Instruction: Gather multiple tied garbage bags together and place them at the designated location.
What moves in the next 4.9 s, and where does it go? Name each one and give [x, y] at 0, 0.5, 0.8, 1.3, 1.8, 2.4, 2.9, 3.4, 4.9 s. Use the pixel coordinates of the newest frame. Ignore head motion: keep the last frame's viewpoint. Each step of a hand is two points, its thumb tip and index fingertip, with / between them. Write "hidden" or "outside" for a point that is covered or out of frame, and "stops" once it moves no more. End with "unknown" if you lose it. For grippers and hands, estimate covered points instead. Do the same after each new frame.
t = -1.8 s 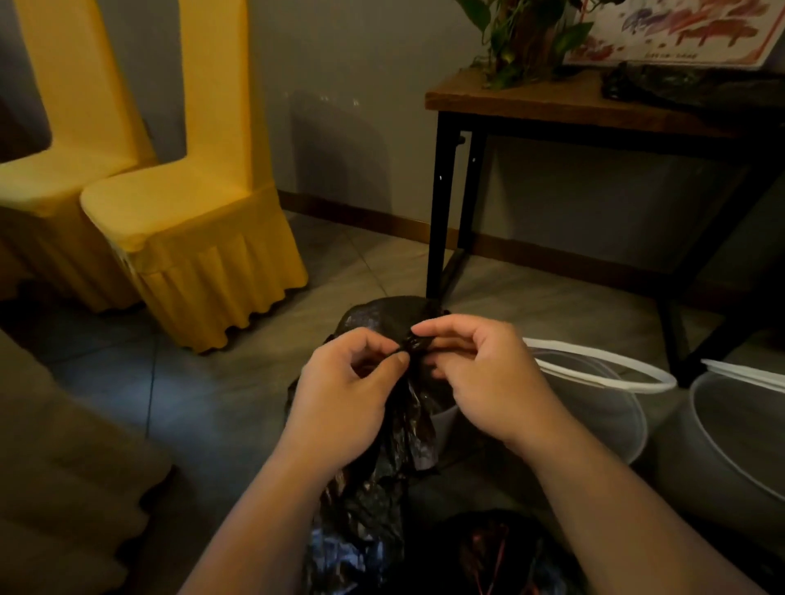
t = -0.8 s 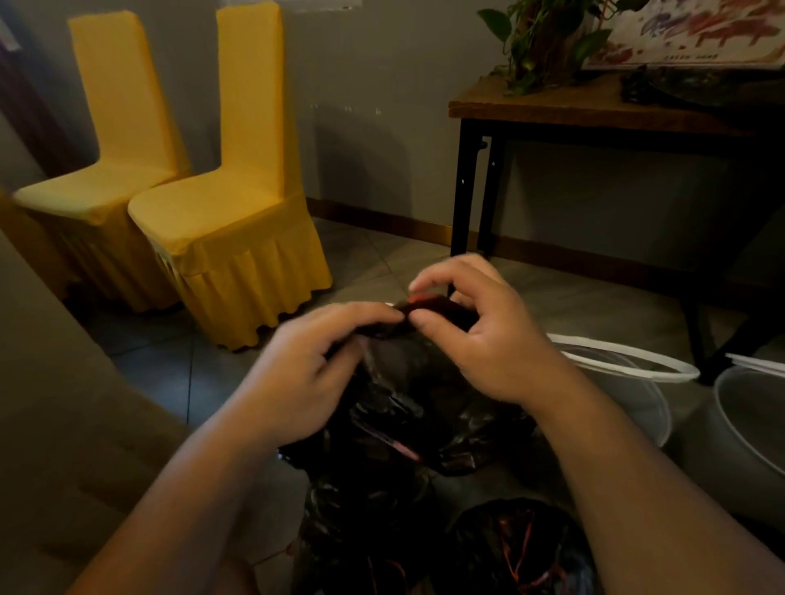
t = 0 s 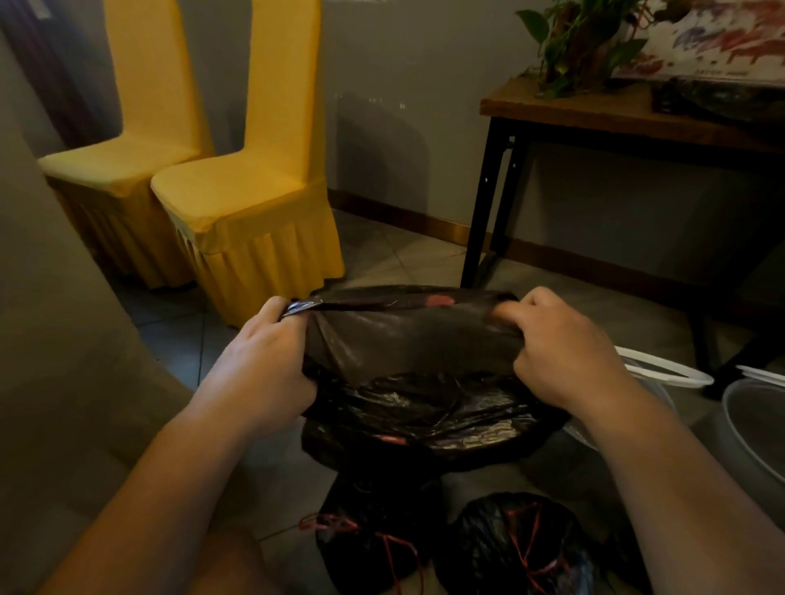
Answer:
black drawstring bin liner: [417, 380] [438, 382] [440, 383] [438, 393] [435, 364] [432, 383] [436, 390] [443, 382] [451, 378]
left hand: [323, 362]/[329, 331] [329, 378]/[335, 345] [356, 374]/[333, 347] [340, 397]/[339, 361] [349, 372]/[359, 360] [361, 357]/[361, 343] [354, 399]/[362, 334] [368, 393]/[371, 354] [423, 374]/[430, 339]
right hand: [514, 345]/[492, 325] [536, 330]/[530, 335] [532, 377]/[527, 334] [524, 338]/[527, 344] [517, 363]/[506, 366] [511, 364]/[509, 369] [496, 358]/[493, 351] [525, 355]/[520, 339] [497, 382]/[506, 364]

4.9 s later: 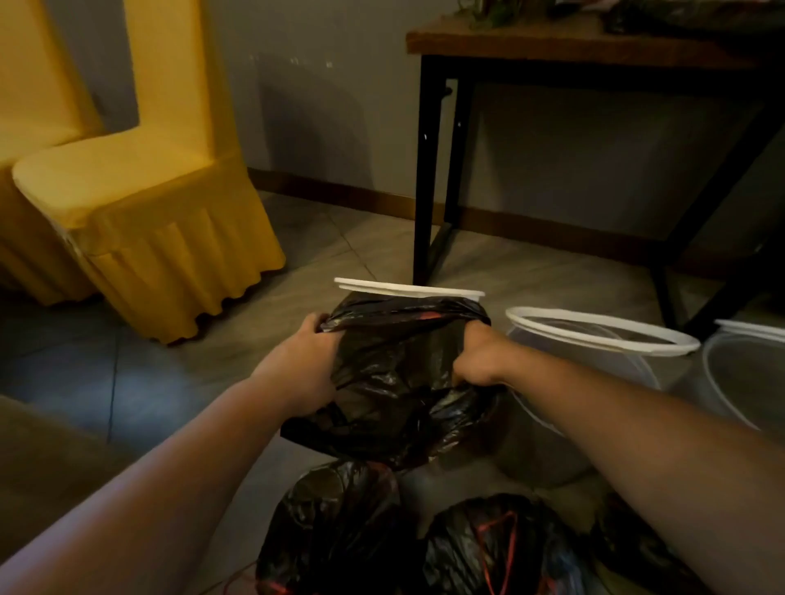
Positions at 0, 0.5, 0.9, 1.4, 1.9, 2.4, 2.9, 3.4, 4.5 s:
black drawstring bin liner: [395, 378] [396, 365] [391, 367] [397, 379] [395, 394] [392, 385] [395, 355] [401, 357] [391, 350]
left hand: [358, 378]/[364, 332] [364, 363]/[374, 313] [364, 347]/[385, 321] [393, 357]/[394, 359] [381, 342]/[383, 340] [368, 328]/[376, 326] [398, 349]/[390, 313] [387, 350]/[380, 346] [360, 325]/[357, 300]
right hand: [452, 376]/[462, 351] [441, 336]/[453, 313] [434, 357]/[429, 338] [425, 346]/[422, 342] [417, 399]/[406, 388] [413, 388]/[417, 378] [424, 320]/[420, 315] [425, 330]/[420, 327] [430, 320]/[427, 313]

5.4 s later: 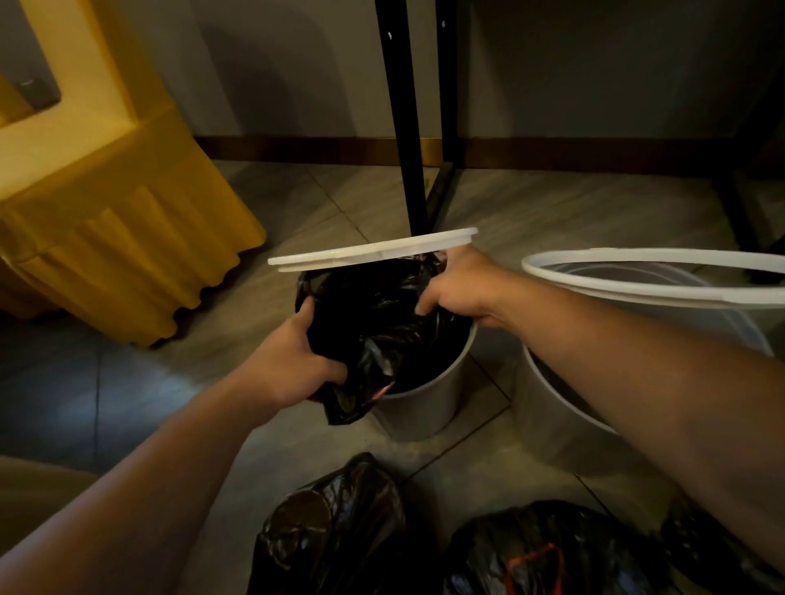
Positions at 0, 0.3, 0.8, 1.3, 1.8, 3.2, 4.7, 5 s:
black drawstring bin liner: [378, 331] [382, 331] [392, 330] [392, 327] [385, 328] [384, 336] [389, 359] [387, 360]
left hand: [347, 377]/[332, 295] [356, 322]/[342, 316] [379, 367]/[363, 332] [359, 328]/[351, 316] [299, 361]/[309, 333] [319, 359]/[319, 349] [327, 319]/[312, 290] [334, 305]/[321, 283]
right hand: [415, 312]/[416, 274] [437, 317]/[440, 271] [467, 324]/[456, 308] [450, 317]/[441, 295] [460, 316]/[464, 271] [464, 308]/[475, 313] [434, 275]/[434, 272] [445, 275]/[439, 269]

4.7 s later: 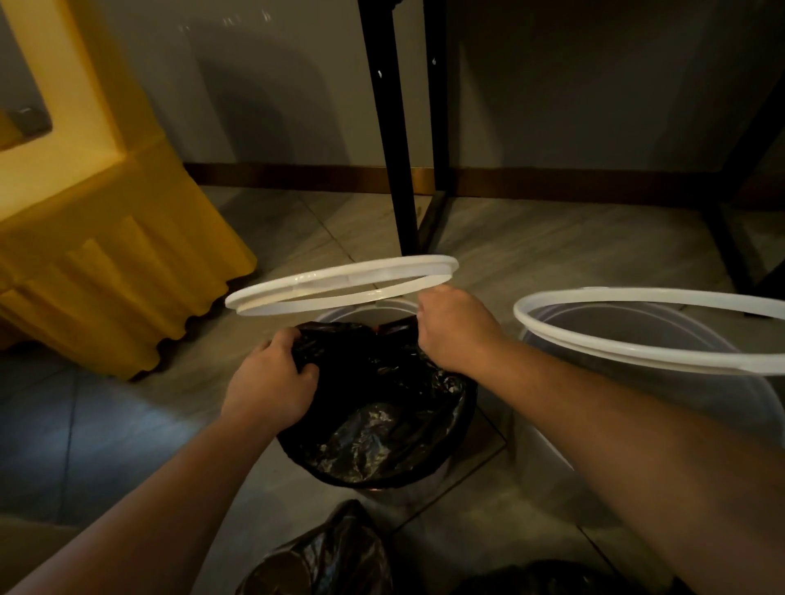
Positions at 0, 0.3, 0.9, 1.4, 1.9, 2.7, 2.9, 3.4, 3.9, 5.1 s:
black drawstring bin liner: [377, 402] [375, 403] [375, 409] [377, 404] [375, 405] [374, 407] [374, 407] [380, 419] [371, 404] [356, 396]
small translucent bin with white hinged ring: [384, 405] [383, 409] [379, 415] [381, 410] [380, 411] [377, 414] [378, 415] [381, 428] [376, 423] [363, 414]
left hand: [312, 359]/[297, 327] [320, 344]/[306, 319] [341, 328]/[327, 309] [341, 307]/[336, 336] [345, 295]/[317, 317] [336, 318]/[339, 330] [341, 321]/[332, 339] [299, 429]/[293, 401] [288, 432]/[282, 391] [309, 427]/[270, 401]
right hand: [424, 313]/[424, 309] [435, 313]/[430, 306] [419, 304]/[426, 320] [413, 295]/[424, 320] [424, 295]/[427, 299] [411, 314]/[410, 308] [402, 317]/[401, 314] [429, 328]/[428, 317] [439, 332]/[426, 339] [445, 415]/[430, 422]

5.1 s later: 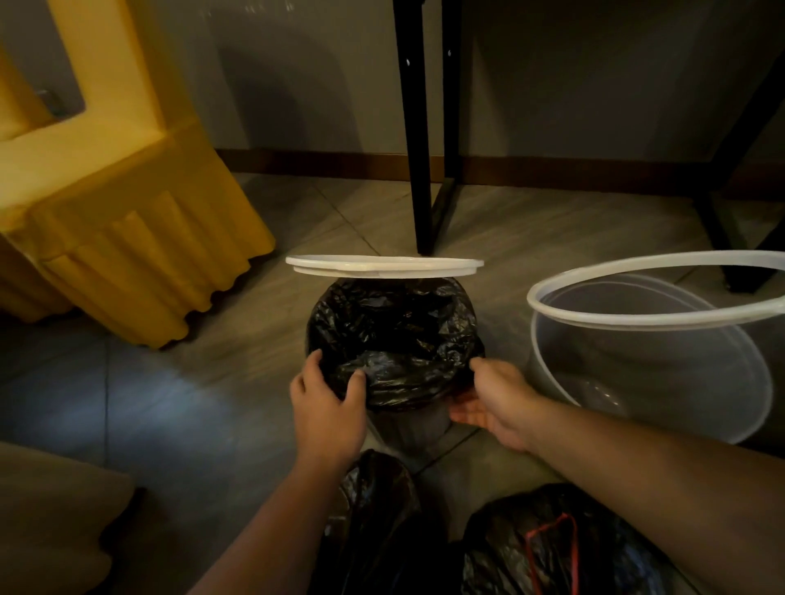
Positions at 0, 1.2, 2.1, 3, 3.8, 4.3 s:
black drawstring bin liner: [394, 343] [392, 337] [391, 330] [397, 332] [393, 327] [380, 330]
small translucent bin with white hinged ring: [397, 362] [395, 355] [396, 350] [392, 345] [381, 343] [390, 348]
left hand: [357, 366]/[319, 348] [319, 369]/[316, 373] [337, 373]/[305, 346] [377, 399]/[310, 347] [394, 403]/[300, 346] [408, 398]/[332, 349]
right hand: [469, 363]/[455, 370] [427, 400]/[416, 384] [366, 411]/[378, 417] [370, 393]/[368, 381] [405, 407]/[413, 393] [395, 371]/[397, 373]

